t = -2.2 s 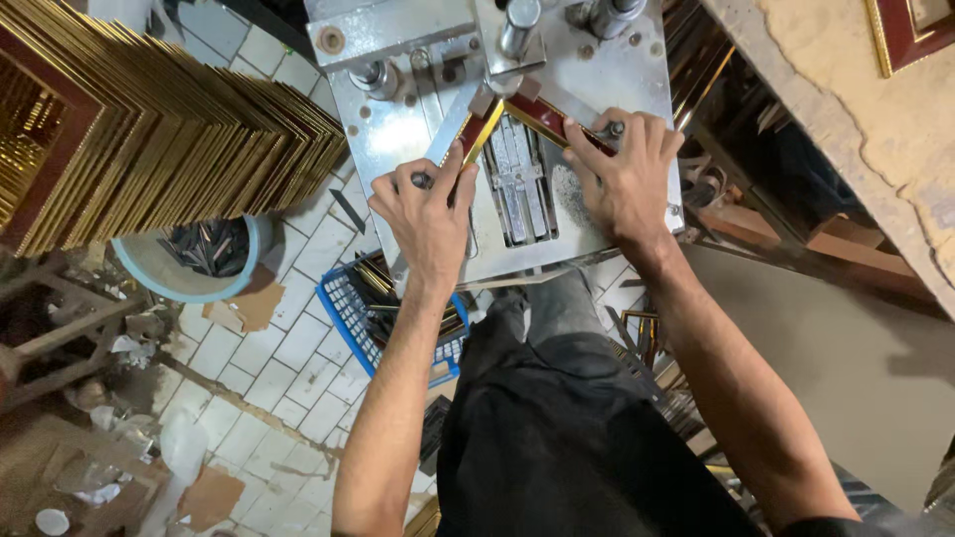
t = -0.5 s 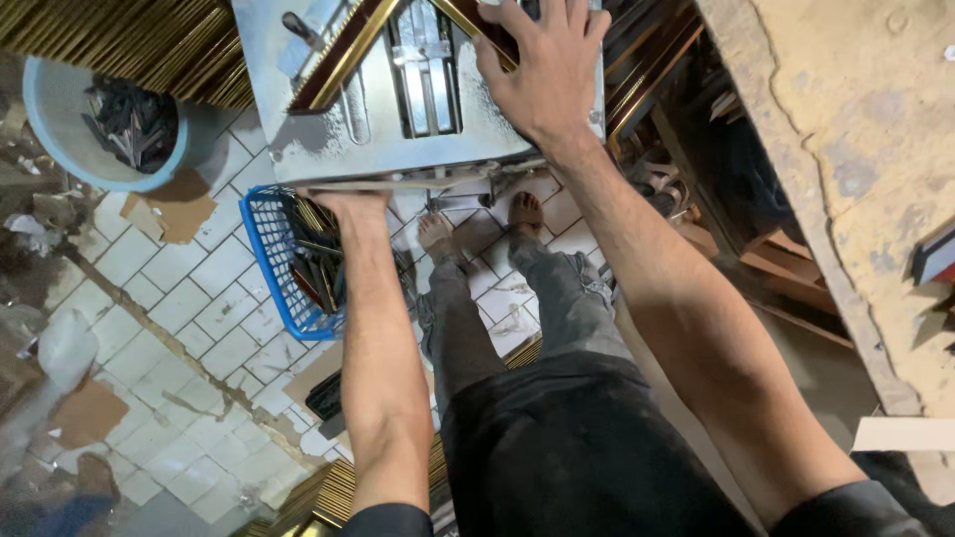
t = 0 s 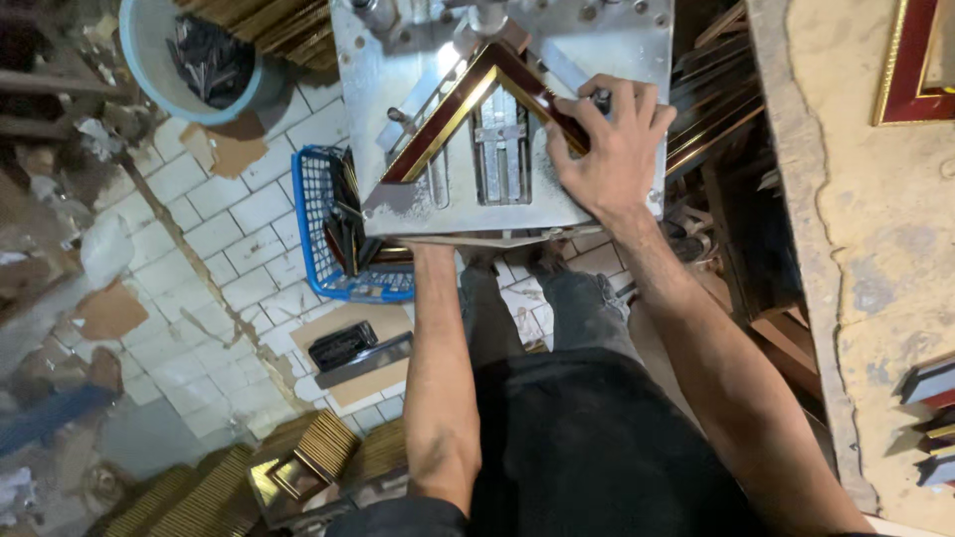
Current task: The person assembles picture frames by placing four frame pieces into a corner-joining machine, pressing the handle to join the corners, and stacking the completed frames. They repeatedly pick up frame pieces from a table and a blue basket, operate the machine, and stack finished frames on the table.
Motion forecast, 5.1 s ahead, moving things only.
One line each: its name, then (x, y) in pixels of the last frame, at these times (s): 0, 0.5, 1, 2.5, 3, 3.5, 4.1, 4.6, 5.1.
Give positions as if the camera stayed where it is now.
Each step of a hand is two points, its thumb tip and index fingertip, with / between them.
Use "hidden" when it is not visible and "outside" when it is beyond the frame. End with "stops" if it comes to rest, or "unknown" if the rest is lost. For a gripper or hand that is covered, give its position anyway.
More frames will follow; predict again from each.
red and gold picture frame assembly: (489, 72) (510, 65) (505, 47) (497, 88) (497, 88) (497, 88) (497, 88) (497, 88) (497, 130)
red and gold moulding strip: hidden hidden hidden outside outside (953, 339) (635, 236) (453, 254) (443, 132)
red and gold moulding strip: hidden hidden hidden hidden hidden hidden (950, 376) (775, 224) (541, 179)
left hand: (465, 171)/(443, 153) (422, 183)/(440, 153) (393, 186)/(427, 151) (430, 245)/(440, 247) outside (903, 349)/(902, 319) (623, 278)/(605, 249) (450, 282)/(451, 258) (422, 179)/(414, 149)
right hand: (557, 126)/(568, 107) (576, 127)/(586, 105) (574, 110)/(581, 80) (705, 268)/(711, 253) outside outside outside (777, 275)/(809, 238) (566, 220)/(555, 176)

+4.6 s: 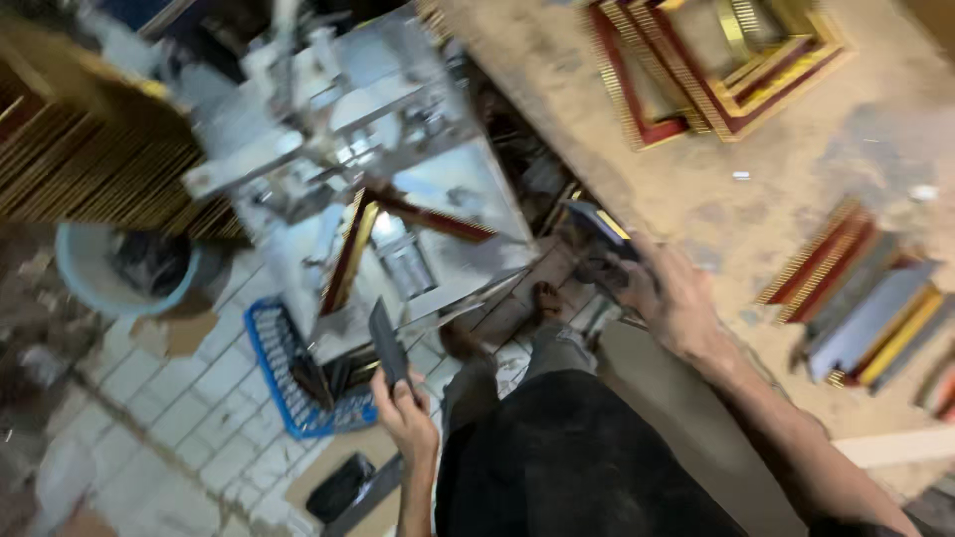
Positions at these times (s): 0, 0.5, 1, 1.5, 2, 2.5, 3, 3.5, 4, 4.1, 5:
red and gold picture frame assembly: (373, 206) (387, 244) (401, 254) (401, 254) (401, 254) (376, 284) (413, 271) (417, 307) (446, 287) (444, 285) (414, 267)
red and gold moulding strip: (391, 352) (345, 259) (354, 235) (352, 237) (341, 245) hidden hidden hidden hidden hidden hidden
red and gold moulding strip: (612, 239) (437, 267) (454, 223) (428, 204) (419, 203) (453, 217) hidden hidden hidden hidden hidden
left hand: (397, 377)/(393, 357) (343, 300)/(329, 279) (369, 261)/(355, 247) (373, 260)/(356, 243) (425, 272)/(413, 236) (367, 309)/(349, 299) (372, 258)/(360, 248) (416, 391)/(411, 384) (403, 287)/(369, 256) (401, 294)/(372, 267) (356, 260)/(319, 250)
right hand: (633, 274)/(636, 240) (470, 290)/(445, 261) (469, 241)/(458, 222) (431, 220)/(434, 203) (430, 218)/(437, 204) (474, 248)/(466, 222) (432, 225)/(428, 202) (429, 269)/(398, 246) (495, 296)/(519, 280) (490, 284)/(504, 267) (433, 223)/(427, 194)

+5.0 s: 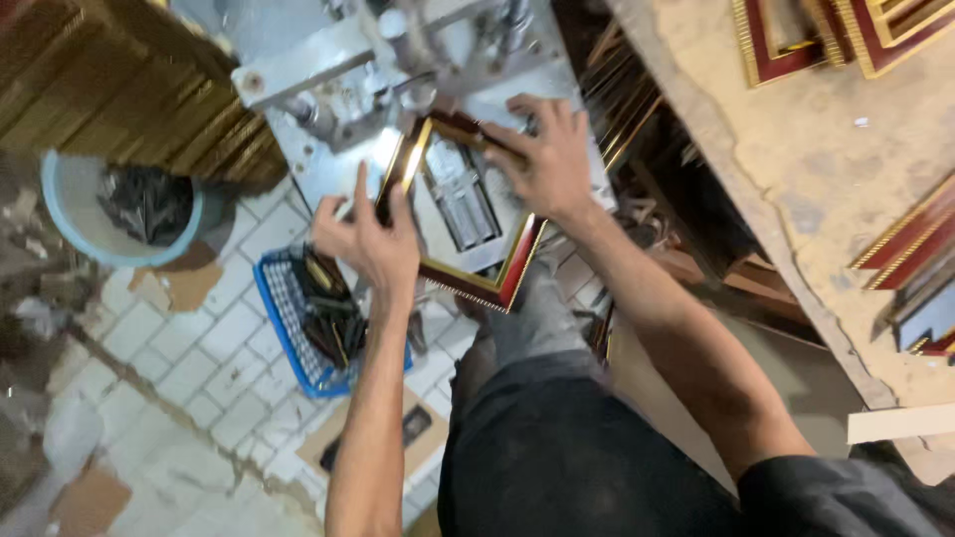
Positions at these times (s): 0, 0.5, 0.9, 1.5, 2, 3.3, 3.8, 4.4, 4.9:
red and gold picture frame assembly: (466, 209) (522, 217) outside outside hidden hidden hidden hidden hidden
stack of red and gold picture frames: (836, 33) (836, 33) (836, 33) (858, 5) (876, 51) outside outside outside outside
left hand: (401, 198)/(362, 185) (462, 298)/(450, 287) (498, 256)/(466, 239) (638, 134)/(598, 104) (785, 57)/(765, 55) outside outside outside (798, 156)/(800, 140)
right hand: (490, 159)/(486, 124) (566, 302)/(555, 272) (693, 70)/outside (849, 114)/(849, 10) outside outside outside outside outside

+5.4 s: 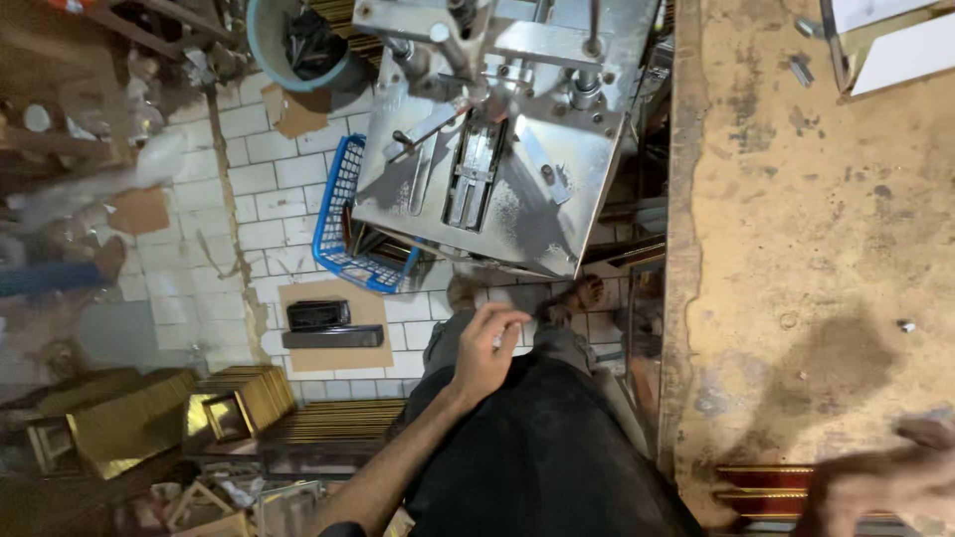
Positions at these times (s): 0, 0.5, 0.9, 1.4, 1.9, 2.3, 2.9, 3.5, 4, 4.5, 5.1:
bundle of mitred moulding strips: hidden (393, 248) (393, 248) (393, 248) (400, 254) (411, 259) (412, 250) (408, 250) (337, 259) (309, 302) (399, 392)
left hand: (519, 324)/(524, 317) (387, 334)/(388, 324) (337, 313)/(345, 309) (350, 260)/(360, 267) (403, 253)/(391, 279) (414, 256)/(398, 283) (405, 243)/(392, 252) (407, 247)/(405, 258) (326, 263)/(332, 255) (285, 316)/(291, 279) (391, 402)/(419, 351)

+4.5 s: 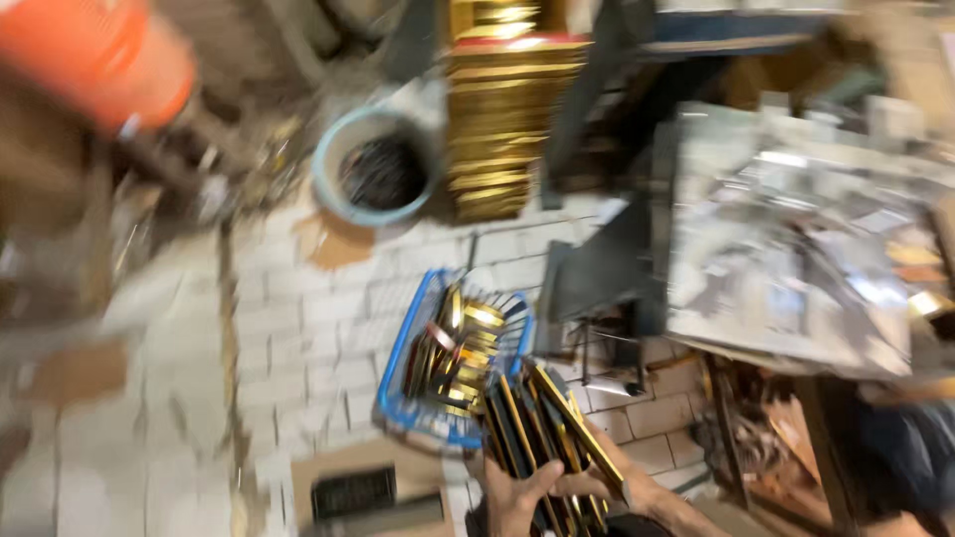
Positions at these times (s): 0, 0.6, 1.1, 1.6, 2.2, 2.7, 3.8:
bundle of mitred moulding strips: (549, 445) outside outside outside outside outside outside
left hand: (558, 463)/(525, 418) outside/(725, 481) outside/(947, 470) outside outside outside (722, 374)/(704, 349)
right hand: (556, 488)/(562, 403) outside/(766, 518) outside outside outside outside outside

